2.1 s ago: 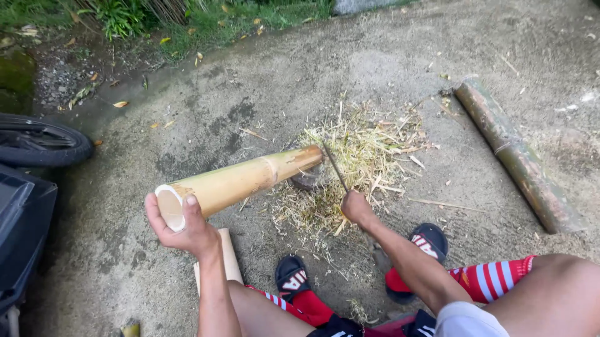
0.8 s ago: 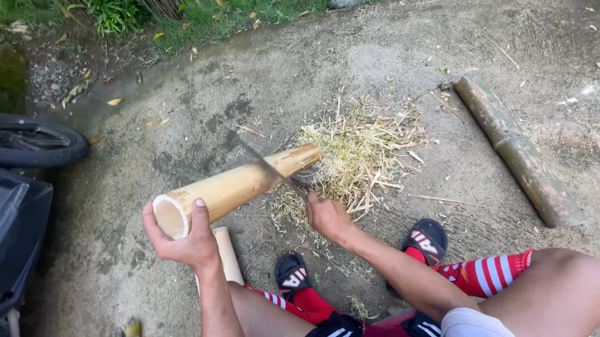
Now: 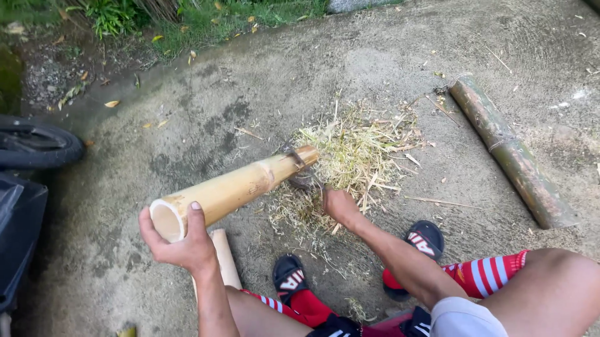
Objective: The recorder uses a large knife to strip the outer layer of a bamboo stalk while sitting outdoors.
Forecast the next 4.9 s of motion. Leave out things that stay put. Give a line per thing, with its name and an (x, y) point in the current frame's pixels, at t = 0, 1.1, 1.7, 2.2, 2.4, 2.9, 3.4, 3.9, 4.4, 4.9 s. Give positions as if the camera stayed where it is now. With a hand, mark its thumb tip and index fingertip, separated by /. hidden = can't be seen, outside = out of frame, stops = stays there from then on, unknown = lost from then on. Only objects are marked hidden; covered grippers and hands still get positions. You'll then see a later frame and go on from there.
peeled yellow bamboo stalk: (234, 189) (240, 185) (241, 184) (236, 183) (239, 185) (239, 181) (242, 187) (241, 191) (246, 188) (247, 177)
machete with wrapped handle: (307, 173) (291, 178) (303, 176) (296, 175) (313, 175) (333, 175) (290, 184) (281, 191) (303, 179) (311, 175)
left hand: (194, 207)/(150, 208) (213, 205)/(165, 201) (216, 199)/(163, 194) (211, 196)/(160, 193) (209, 197)/(159, 192) (207, 197)/(158, 194) (208, 203)/(164, 196) (210, 202)/(167, 192) (208, 197)/(168, 192) (207, 187)/(177, 175)
right hand: (325, 192)/(326, 195) (314, 201)/(316, 203) (319, 196)/(322, 202) (317, 195)/(320, 201) (332, 191)/(331, 194) (343, 199)/(345, 205) (310, 210)/(313, 207) (311, 209)/(313, 207) (320, 201)/(324, 201) (331, 195)/(331, 198)

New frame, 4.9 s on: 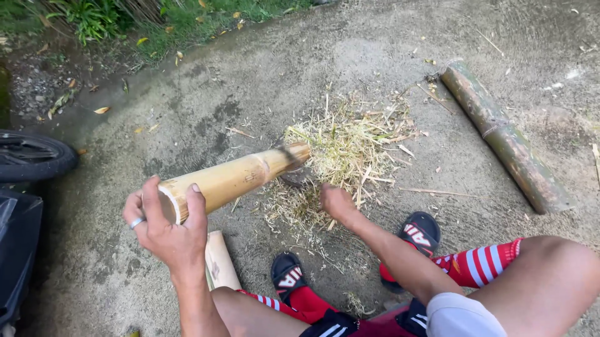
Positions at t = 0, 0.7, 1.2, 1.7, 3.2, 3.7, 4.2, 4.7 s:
machete with wrapped handle: (305, 172) (322, 172) (293, 190) (289, 190) (287, 191) (279, 186) (269, 185) (284, 177)
left hand: (194, 192)/(162, 182) (191, 194)/(158, 184) (186, 195)/(160, 185) (186, 193)/(160, 184) (183, 179)/(158, 174) (203, 184)/(153, 168) (198, 181)/(156, 164) (194, 180)/(152, 163)
right hand: (326, 191)/(327, 194) (332, 193)/(333, 196) (298, 205)/(299, 212) (295, 204)/(296, 211) (294, 209)/(297, 217) (296, 209)/(295, 198) (300, 208)/(299, 194) (309, 201)/(307, 198)

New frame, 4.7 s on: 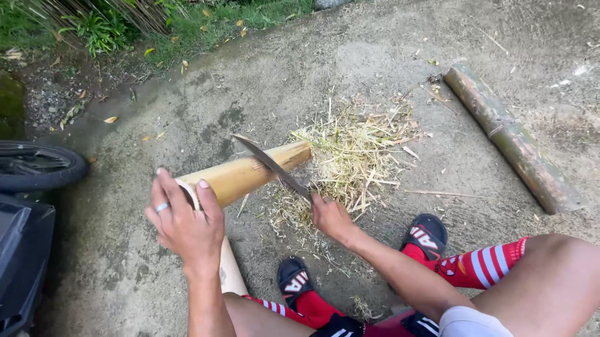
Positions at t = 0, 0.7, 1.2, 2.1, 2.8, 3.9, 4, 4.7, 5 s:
peeled yellow bamboo stalk: (244, 175) (246, 180) (243, 187) (242, 181) (247, 172) (304, 231) (305, 225) (195, 187) (197, 196)
machete with wrapped handle: (291, 182) (299, 182) (310, 193) (285, 185) (266, 204) (329, 213) (328, 212) (338, 203) (325, 199)
left hand: (201, 186)/(161, 171) (202, 190)/(163, 177) (195, 193)/(160, 178) (157, 201)/(153, 180) (171, 190)/(160, 176) (297, 222)/(312, 227) (307, 218)/(315, 221) (226, 186)/(197, 175) (206, 195)/(172, 187)
right hand: (315, 204)/(313, 201) (320, 203)/(316, 201) (312, 199)/(309, 207) (288, 200)/(289, 210) (272, 224)/(277, 236) (312, 226)/(320, 225) (312, 226)/(320, 226) (341, 220)/(338, 222) (334, 218)/(332, 224)

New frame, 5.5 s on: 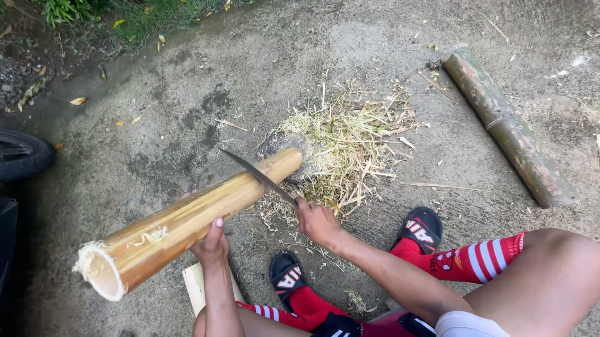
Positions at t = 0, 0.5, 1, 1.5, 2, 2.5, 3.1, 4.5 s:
machete with wrapped handle: (277, 188) (277, 178) (267, 188) (285, 178) (274, 187) (284, 173) (275, 184) (300, 172)
right hand: (298, 210)/(298, 197) (298, 199)/(298, 195) (300, 200)/(300, 193) (312, 198)/(311, 189) (298, 205)/(296, 198) (304, 193)/(307, 190) (302, 204)/(302, 197) (321, 191)/(316, 192)

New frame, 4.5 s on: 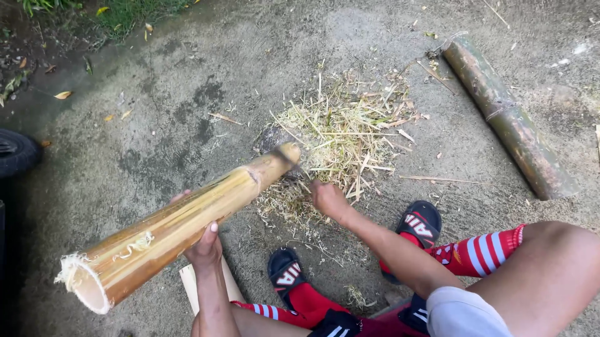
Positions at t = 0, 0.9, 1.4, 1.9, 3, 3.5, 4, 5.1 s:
peeled yellow bamboo stalk: (192, 217) (186, 213) (185, 214) (181, 207) (182, 214) (181, 214) (182, 223) (184, 215)
machete with wrapped handle: (296, 168) (295, 166) (306, 166) (316, 170) (303, 166) (320, 160) (318, 164) (310, 163)
left hand: (213, 225)/(169, 201) (207, 219)/(169, 200) (207, 215)/(168, 194) (205, 216)/(169, 195) (210, 211)/(170, 198) (209, 213)/(172, 200) (212, 215)/(176, 197) (209, 207)/(167, 204)
right hand: (317, 187)/(313, 188) (310, 190)/(311, 191) (326, 189)/(324, 188) (330, 191)/(330, 189) (320, 185)/(328, 190) (332, 180)/(334, 186) (333, 183)/(337, 193) (325, 184)/(326, 188)

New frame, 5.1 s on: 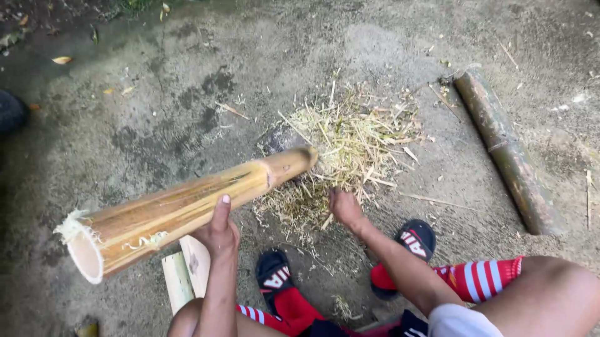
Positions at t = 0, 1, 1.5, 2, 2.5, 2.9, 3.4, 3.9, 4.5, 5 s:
machete with wrapped handle: (319, 171) (327, 170) (316, 175) (315, 174) (327, 171) (323, 171) (328, 172) (332, 178) (339, 189) (334, 181)
left hand: (225, 200)/(180, 190) (228, 193)/(180, 188) (226, 193)/(180, 190) (224, 190)/(178, 192) (225, 193)/(180, 194) (228, 193)/(179, 193) (234, 200)/(186, 193) (239, 202)/(198, 178) (224, 209)/(183, 186) (225, 209)/(184, 190)
right hand: (332, 194)/(331, 199) (336, 191)/(339, 196) (335, 197)/(333, 200) (329, 201)/(329, 205) (332, 190)/(329, 197) (334, 195)/(334, 202) (338, 191)/(339, 196) (345, 201)/(345, 201) (357, 220)/(356, 217) (354, 215)/(353, 213)

